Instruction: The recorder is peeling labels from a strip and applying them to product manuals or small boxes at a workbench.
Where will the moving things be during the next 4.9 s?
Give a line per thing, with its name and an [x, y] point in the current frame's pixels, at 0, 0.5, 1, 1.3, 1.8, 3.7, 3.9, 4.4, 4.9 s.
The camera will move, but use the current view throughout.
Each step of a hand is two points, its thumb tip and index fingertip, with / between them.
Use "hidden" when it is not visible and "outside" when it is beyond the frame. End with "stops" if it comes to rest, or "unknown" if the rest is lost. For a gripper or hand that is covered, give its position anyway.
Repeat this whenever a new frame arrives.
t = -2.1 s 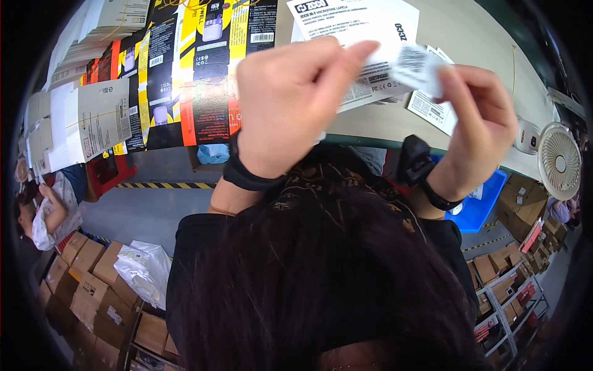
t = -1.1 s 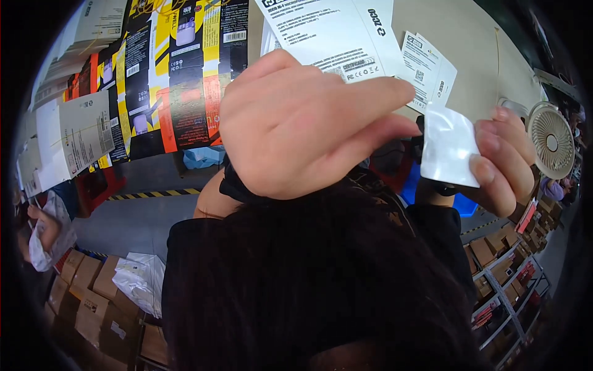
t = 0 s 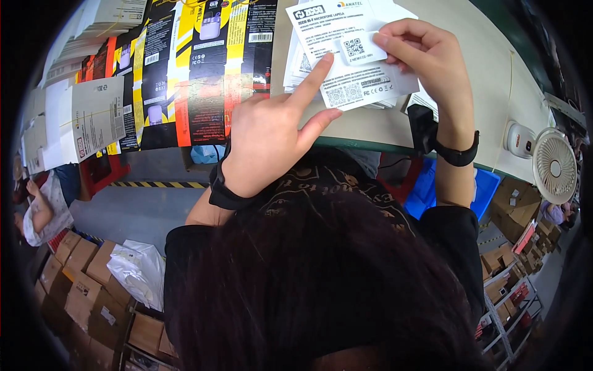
white QR code sticker: [361, 48] [357, 54] [358, 55] [356, 57] [356, 55] [369, 81] [335, 121] [286, 152] [256, 184]
label strip with blue backing: hidden hidden hidden hidden hidden [289, 142] [288, 139] [265, 219] [255, 216]
left hand: [331, 113]/[328, 60] [328, 113]/[327, 61] [325, 113]/[328, 62] [332, 120]/[325, 63] [331, 119]/[322, 61] [331, 122]/[328, 72] [331, 115]/[324, 84] [272, 179]/[286, 162] [254, 189]/[258, 176]
right hand: [381, 40]/[380, 37] [373, 46]/[372, 43] [375, 46]/[376, 45] [372, 48]/[374, 46] [373, 46]/[372, 45] [398, 83]/[401, 75] [361, 129]/[368, 123] [297, 150]/[301, 138] [267, 183]/[260, 181]

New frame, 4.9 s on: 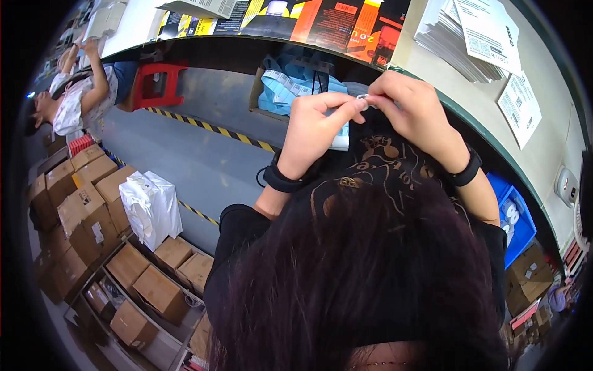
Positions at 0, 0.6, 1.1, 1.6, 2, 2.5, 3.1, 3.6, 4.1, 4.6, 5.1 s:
white QR code sticker: [362, 100] [301, 63] hidden hidden hidden hidden hidden hidden hidden hidden hidden
label strip with blue backing: [340, 138] [311, 100] [301, 79] [298, 86] [298, 88] [297, 87] [295, 83] [429, 55] [472, 34] [492, 47] [470, 36]
white QR code sticker: hidden hidden hidden hidden hidden hidden hidden hidden [478, 72] [494, 55] [483, 47]
left hand: [356, 106]/[361, 99] [301, 64]/[307, 64] [270, 54]/[274, 52] [274, 44]/[270, 42] [277, 43]/[271, 37] [278, 39]/[272, 30] [290, 60]/[292, 60] [448, 40]/outside [474, 2]/outside [490, 61]/[498, 16] [470, 42]/[485, 27]
right hand: [377, 100]/[375, 91] [365, 153]/[351, 125] [427, 128]/[423, 106] [427, 125]/[423, 105] [425, 124]/[421, 105] unknown

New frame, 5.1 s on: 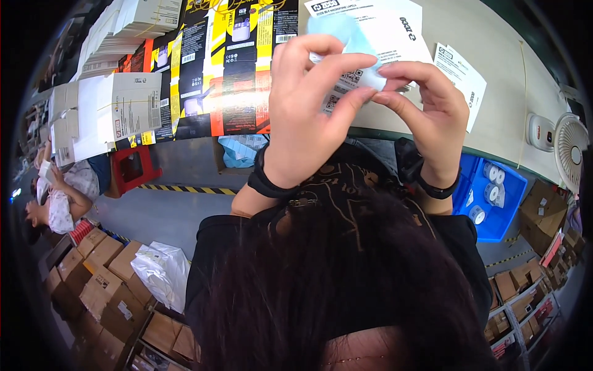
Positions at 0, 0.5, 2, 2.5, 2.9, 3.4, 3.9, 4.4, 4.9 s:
label strip with blue backing: [350, 74] [352, 99] [355, 106] [355, 111] [359, 101] [357, 106] [355, 110] [354, 115] [359, 102]
white QR code sticker: [369, 78] [377, 64] [375, 51] [376, 56] [367, 50] [374, 55] [372, 55] [367, 45] [367, 45]
left hand: [353, 82]/[361, 56] [367, 84]/[362, 67] [344, 94]/[337, 90] [346, 101]/[337, 91] [344, 102]/[343, 88] [365, 97]/[362, 79] [368, 97]/[364, 79] [350, 104]/[348, 97] [350, 84]/[347, 76]
right hand: [379, 101]/[381, 71] [384, 89]/[386, 67] [388, 47]/[388, 49] [387, 50]/[390, 50] [380, 44]/[384, 48] [386, 48]/[391, 54] [383, 45]/[406, 50] [385, 29]/[399, 1] [378, 38]/[404, 2]

